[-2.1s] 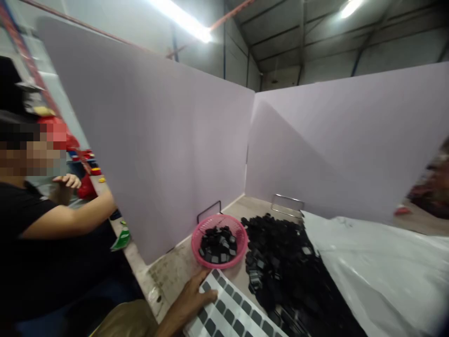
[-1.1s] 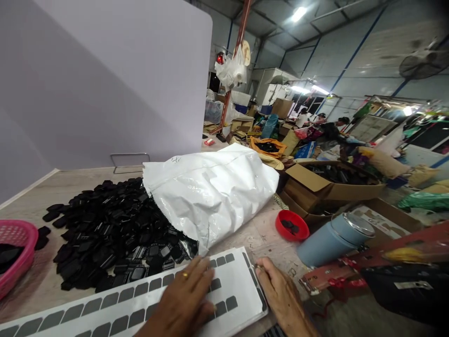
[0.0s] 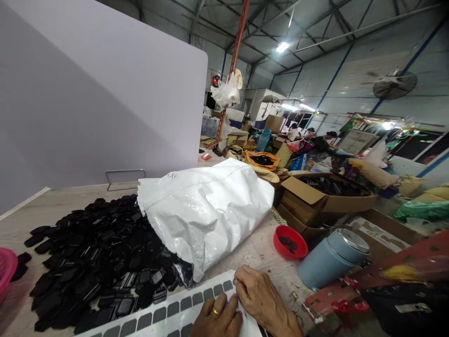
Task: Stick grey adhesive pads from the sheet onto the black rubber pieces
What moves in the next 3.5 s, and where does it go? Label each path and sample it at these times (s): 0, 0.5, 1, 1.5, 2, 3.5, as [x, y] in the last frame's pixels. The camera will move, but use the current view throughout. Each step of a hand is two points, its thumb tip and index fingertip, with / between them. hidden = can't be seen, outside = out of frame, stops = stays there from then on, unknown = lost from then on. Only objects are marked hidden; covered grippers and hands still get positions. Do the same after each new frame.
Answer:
small metal peeling tool: hidden hidden [254, 282] [231, 306] outside [190, 334]
black rubber piece: hidden hidden hidden [156, 275] outside outside
grey adhesive pad: [227, 286] [227, 286] [246, 278] [222, 306] outside [176, 335]
left hand: [237, 331]/[238, 313] [237, 327]/[240, 311] [184, 291]/[196, 281] [162, 276]/[163, 284] outside/[176, 333] outside/[176, 332]
right hand: [242, 281]/[238, 289] [239, 282]/[236, 289] [254, 288]/[249, 282] [230, 310]/[224, 298] outside [196, 335]/[188, 321]

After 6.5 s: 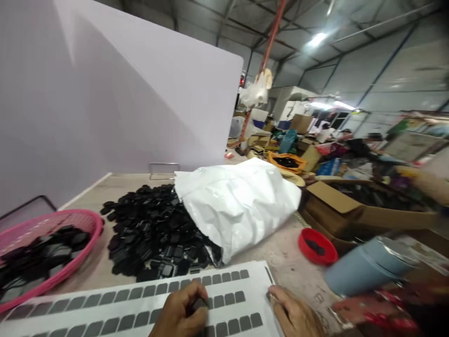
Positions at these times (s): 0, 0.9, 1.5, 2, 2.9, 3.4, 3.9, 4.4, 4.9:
small metal peeling tool: [269, 296] [272, 289] [275, 284] [257, 318] hidden hidden [230, 299] [225, 306] [228, 301]
black rubber piece: hidden hidden hidden [176, 253] [210, 318] [206, 310] [211, 303] [214, 306] [215, 303]
grey adhesive pad: [244, 274] [244, 274] [267, 282] [249, 321] [216, 323] [218, 310] [221, 298] [216, 302] [218, 299]
left hand: [210, 312]/[211, 309] [239, 299]/[248, 295] [177, 273]/[183, 270] [179, 254]/[174, 266] [208, 323]/[217, 306] [210, 328]/[210, 300] [212, 322]/[214, 296] stops
right hand: [279, 296]/[268, 292] [256, 271]/[255, 276] [273, 283]/[269, 285] [260, 317]/[250, 310] outside/[208, 313] unknown

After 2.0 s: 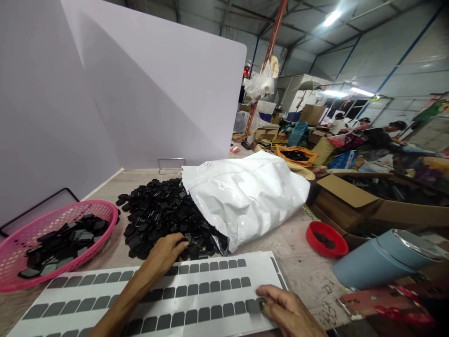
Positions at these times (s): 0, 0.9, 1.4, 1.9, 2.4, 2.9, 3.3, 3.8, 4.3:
small metal peeling tool: [262, 302] hidden hidden [235, 283] [231, 289] [234, 285] [232, 289] [234, 292] [275, 301]
black rubber piece: [184, 241] [217, 298] [213, 291] [218, 285] [220, 288] [222, 286] [222, 289] [225, 292] [242, 280]
grey adhesive pad: [255, 305] [222, 303] [225, 292] [227, 282] [222, 285] [224, 282] [222, 286] [225, 290] hidden
left hand: [187, 241]/[183, 251] [215, 301]/[223, 288] [216, 307]/[217, 283] [218, 301]/[220, 279] [221, 302]/[222, 281] [219, 304]/[222, 281] [222, 305]/[223, 283] [231, 307]/[230, 287] [252, 282]/[249, 279]
right hand: [265, 302]/[255, 296] [234, 325]/[215, 293] unknown

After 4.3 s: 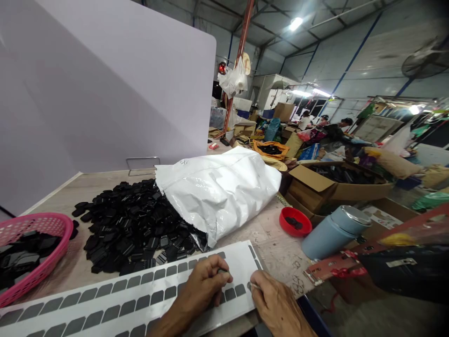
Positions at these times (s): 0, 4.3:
small metal peeling tool: [252, 286] [201, 284]
left hand: [229, 274]/[227, 271] [197, 306]/[191, 282]
right hand: [259, 285]/[253, 291] [204, 285]/[198, 285]

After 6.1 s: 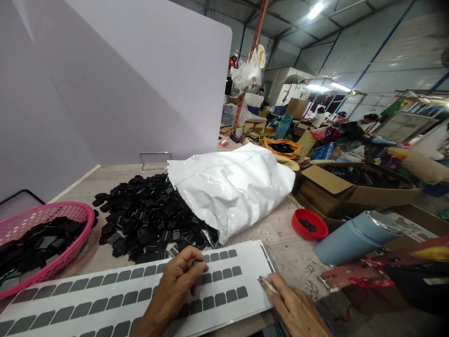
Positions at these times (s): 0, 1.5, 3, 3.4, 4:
small metal peeling tool: [268, 286] [255, 295] hidden hidden [222, 289]
black rubber piece: hidden hidden [155, 249] [197, 297] [203, 301]
grey adhesive pad: [242, 292] [242, 292] hidden hidden [211, 288]
left hand: [208, 265]/[205, 268] [241, 282]/[241, 277] [153, 244]/[161, 238] [198, 302]/[207, 282] [209, 322]/[207, 291]
right hand: [275, 287]/[264, 289] [250, 292]/[253, 302] unknown

